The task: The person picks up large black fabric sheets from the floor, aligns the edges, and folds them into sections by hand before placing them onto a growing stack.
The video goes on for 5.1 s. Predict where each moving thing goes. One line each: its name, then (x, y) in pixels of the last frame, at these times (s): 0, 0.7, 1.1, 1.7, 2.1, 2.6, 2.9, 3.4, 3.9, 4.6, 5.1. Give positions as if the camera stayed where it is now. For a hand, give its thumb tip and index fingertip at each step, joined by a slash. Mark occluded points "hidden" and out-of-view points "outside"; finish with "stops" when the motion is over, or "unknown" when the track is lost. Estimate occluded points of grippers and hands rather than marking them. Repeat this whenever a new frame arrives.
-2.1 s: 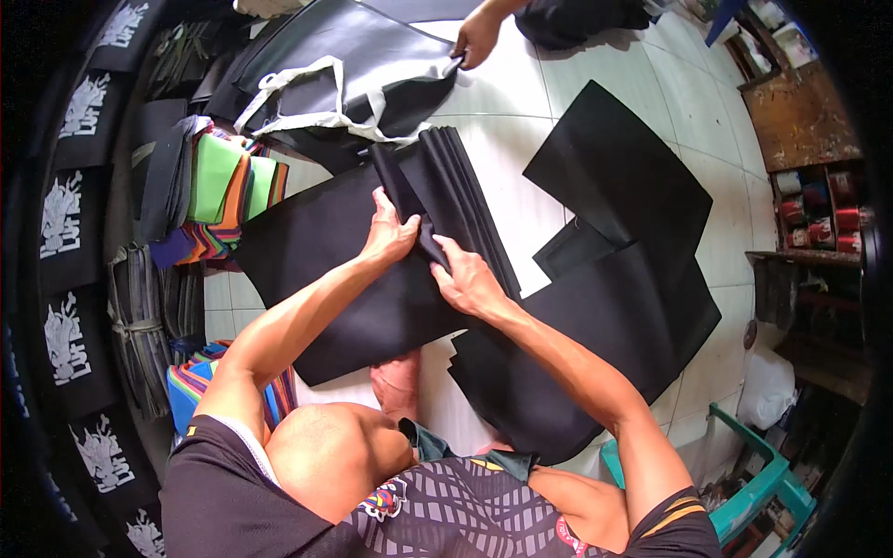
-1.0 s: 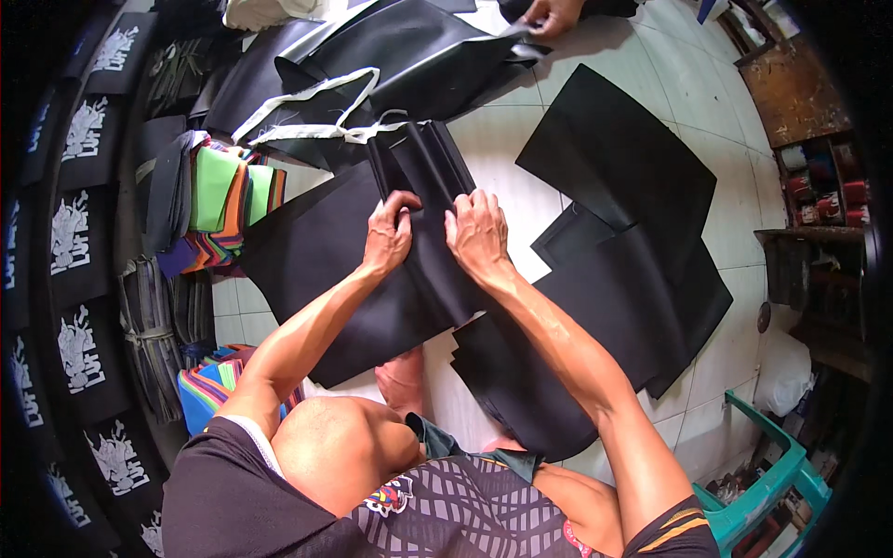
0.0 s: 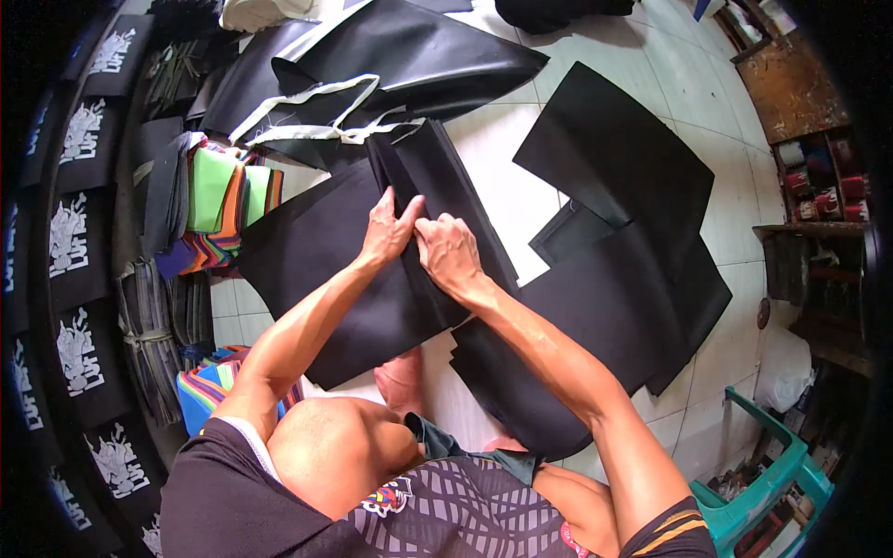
left hand: (405, 199)/(399, 191) (405, 215)/(418, 210) (416, 205)/(422, 203) (411, 210)/(380, 164) (414, 204)/(400, 197) (415, 203)/(406, 203) (407, 203)/(387, 188) (404, 207)/(375, 185) (409, 215)/(406, 203) (405, 212)/(406, 204) (402, 210)/(375, 194)
right hand: (420, 229)/(425, 231) (466, 214)/(462, 193) (460, 218)/(461, 209) (467, 217)/(463, 189) (430, 227)/(432, 214) (430, 227)/(428, 216) (461, 201)/(469, 184) (428, 218)/(437, 201) (428, 223)/(428, 215) (441, 212)/(446, 207) (446, 207)/(462, 180)

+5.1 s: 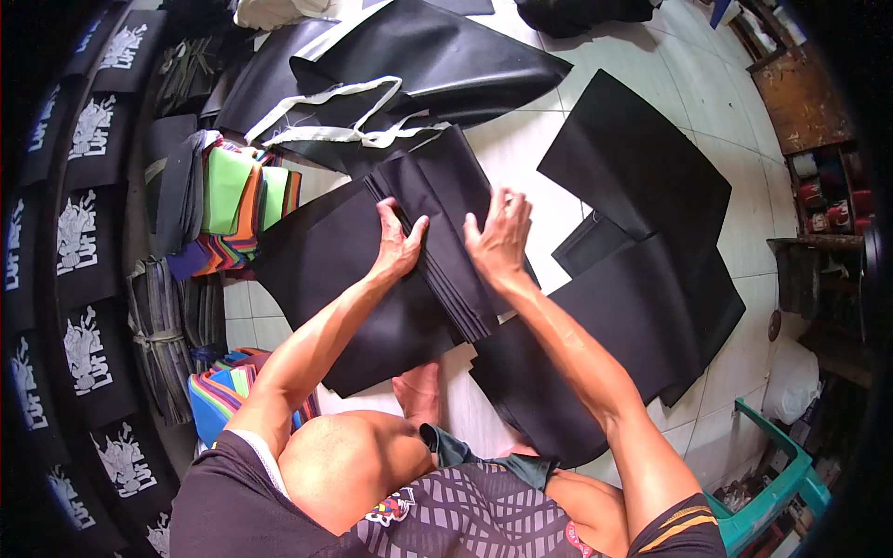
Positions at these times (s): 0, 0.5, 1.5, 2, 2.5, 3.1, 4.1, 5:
right hand: (471, 215)/(487, 188) (429, 250)/(426, 242) (460, 220)/(475, 194) (442, 243)/(437, 231) (480, 223)/(486, 190) (474, 220)/(489, 188) (478, 225)/(475, 197) (443, 236)/(439, 225)

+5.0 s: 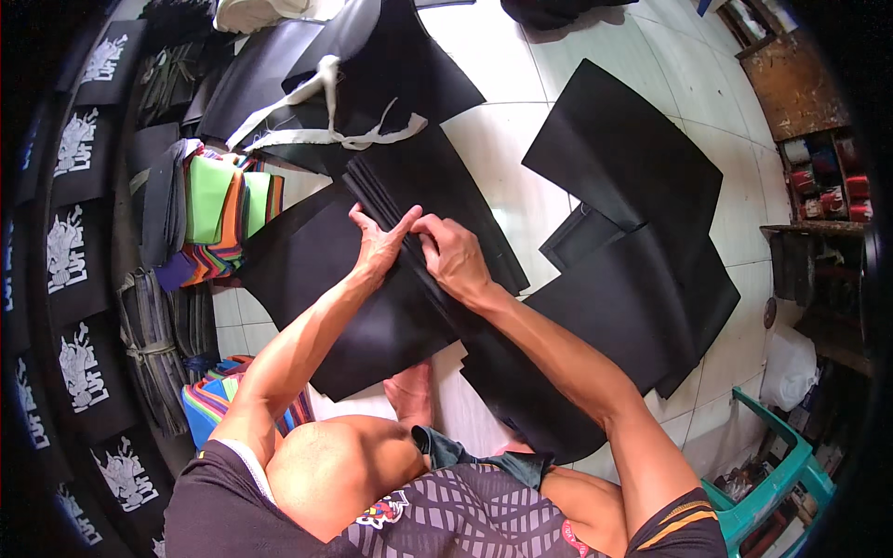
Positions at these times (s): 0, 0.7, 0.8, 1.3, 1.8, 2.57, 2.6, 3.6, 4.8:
stack of folded black fabric sheets: (377, 265) (382, 262) (379, 263) (380, 263) (378, 262) (374, 267) (373, 266) (412, 265) (412, 265)
black fabric sheet batch: (579, 339) (579, 339) (579, 339) (579, 339) (579, 339) (579, 339) (579, 339) (584, 344) (577, 364)
left hand: (417, 214)/(366, 204) (419, 212)/(367, 201) (415, 213)/(363, 201) (416, 208)/(371, 201) (415, 215)/(367, 196) (354, 334)/(315, 310) (344, 339)/(306, 325) (424, 311)/(422, 295) (594, 278)/(569, 266)
right hand: (427, 234)/(422, 223) (437, 238)/(431, 225) (429, 234)/(427, 215) (439, 236)/(435, 222) (470, 220)/(479, 203) (468, 251)/(502, 203) (468, 251)/(495, 206) (654, 299)/(677, 277) (650, 369)/(681, 354)

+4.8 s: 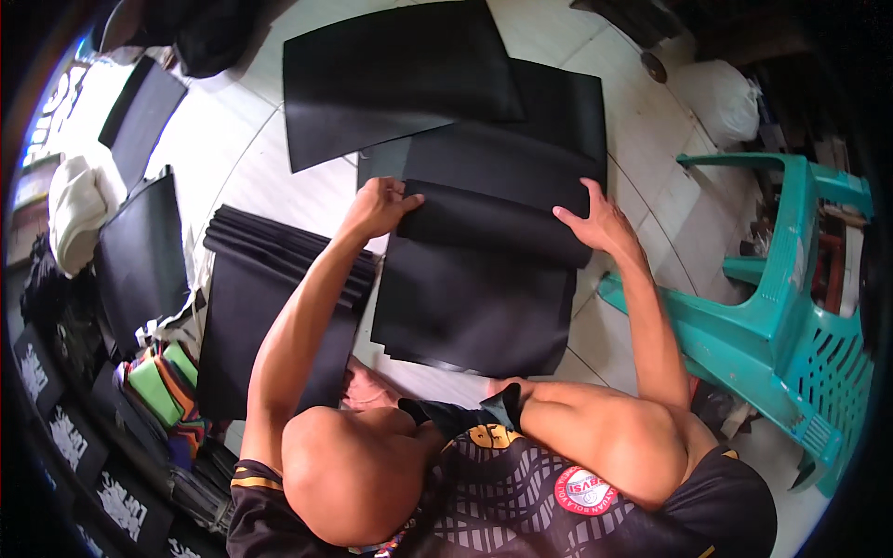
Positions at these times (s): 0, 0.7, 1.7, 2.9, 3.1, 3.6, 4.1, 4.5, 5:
black fabric sheet batch: (481, 272) (486, 254) (489, 254) (483, 272) (480, 274) (479, 261) (490, 250) (484, 248) (448, 248)
left hand: (423, 197)/(398, 206) (391, 185)/(382, 164) (386, 194)/(387, 185) (436, 262)/(436, 201) (424, 216)/(407, 194) (428, 165)/(413, 154) (528, 203)/(535, 175) (491, 201)/(473, 193) (238, 298)/(233, 277)
right hand: (556, 218)/(581, 178) (604, 204)/(603, 173) (581, 207)/(578, 194) (554, 294)/(556, 287) (547, 295)/(549, 289) (567, 241)/(571, 233) (552, 207)/(556, 190) (572, 193)/(581, 181) (715, 152)/(757, 134)

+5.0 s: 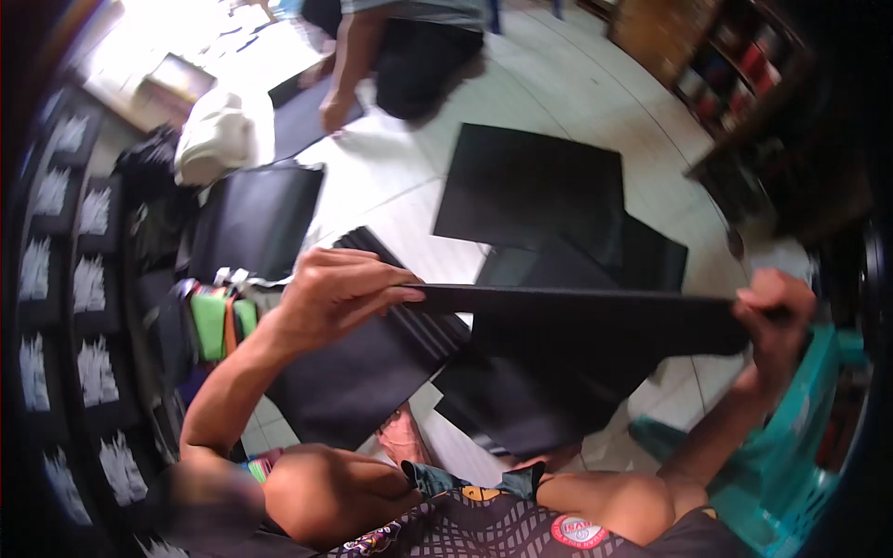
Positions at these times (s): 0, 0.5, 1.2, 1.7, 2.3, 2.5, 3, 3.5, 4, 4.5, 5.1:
black fabric sheet batch: (558, 328) (174, 398) (322, 354) (329, 349) (326, 356) (326, 356) (315, 355) (317, 352) (331, 355) stops
right hand: (730, 305)/(759, 292) (267, 466)/(250, 454) (416, 343)/(425, 336) (410, 350)/(420, 347) (383, 329)/(387, 320) (382, 312)/(389, 309) (384, 306)/(394, 306) (323, 263)/(333, 260) (349, 277)/(359, 267) (407, 320)/(419, 313) (441, 356)/(456, 352)

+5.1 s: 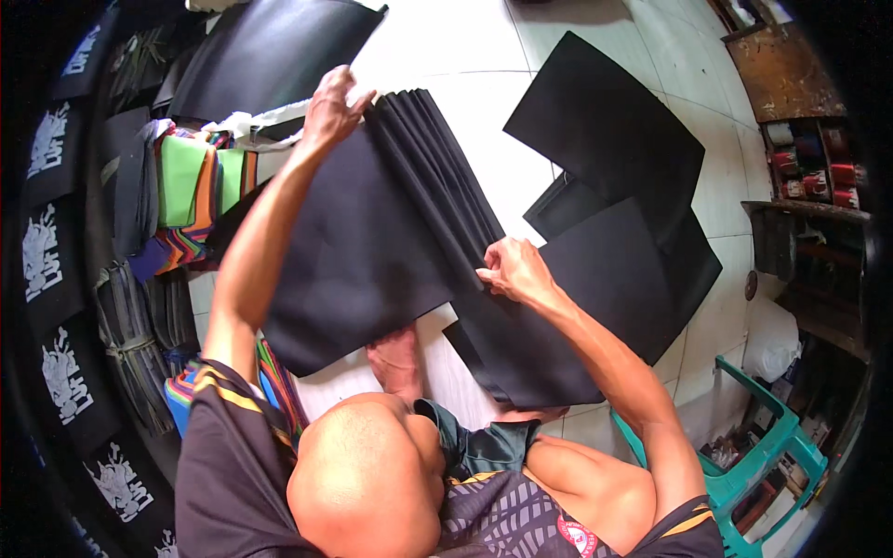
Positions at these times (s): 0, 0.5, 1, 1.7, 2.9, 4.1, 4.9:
black fabric sheet batch: (356, 244) (374, 240) (385, 221) (414, 254) stops
black fabric sheet batch: (565, 310) (565, 310) (565, 310) (559, 312) (606, 302) (716, 282) (663, 230)
left hand: (374, 88)/(354, 77) (440, 133)/(402, 141) (408, 203)/(379, 174) (427, 238)/(401, 203) (597, 177)/(582, 163) (771, 245)/(775, 228) (797, 170)/(789, 152)
right hand: (478, 271)/(495, 272) (474, 255)/(486, 261) (494, 244)/(502, 245) (631, 295)/(642, 269) (716, 325)/(709, 332) (796, 286)/(826, 259) (741, 257)/(754, 264)

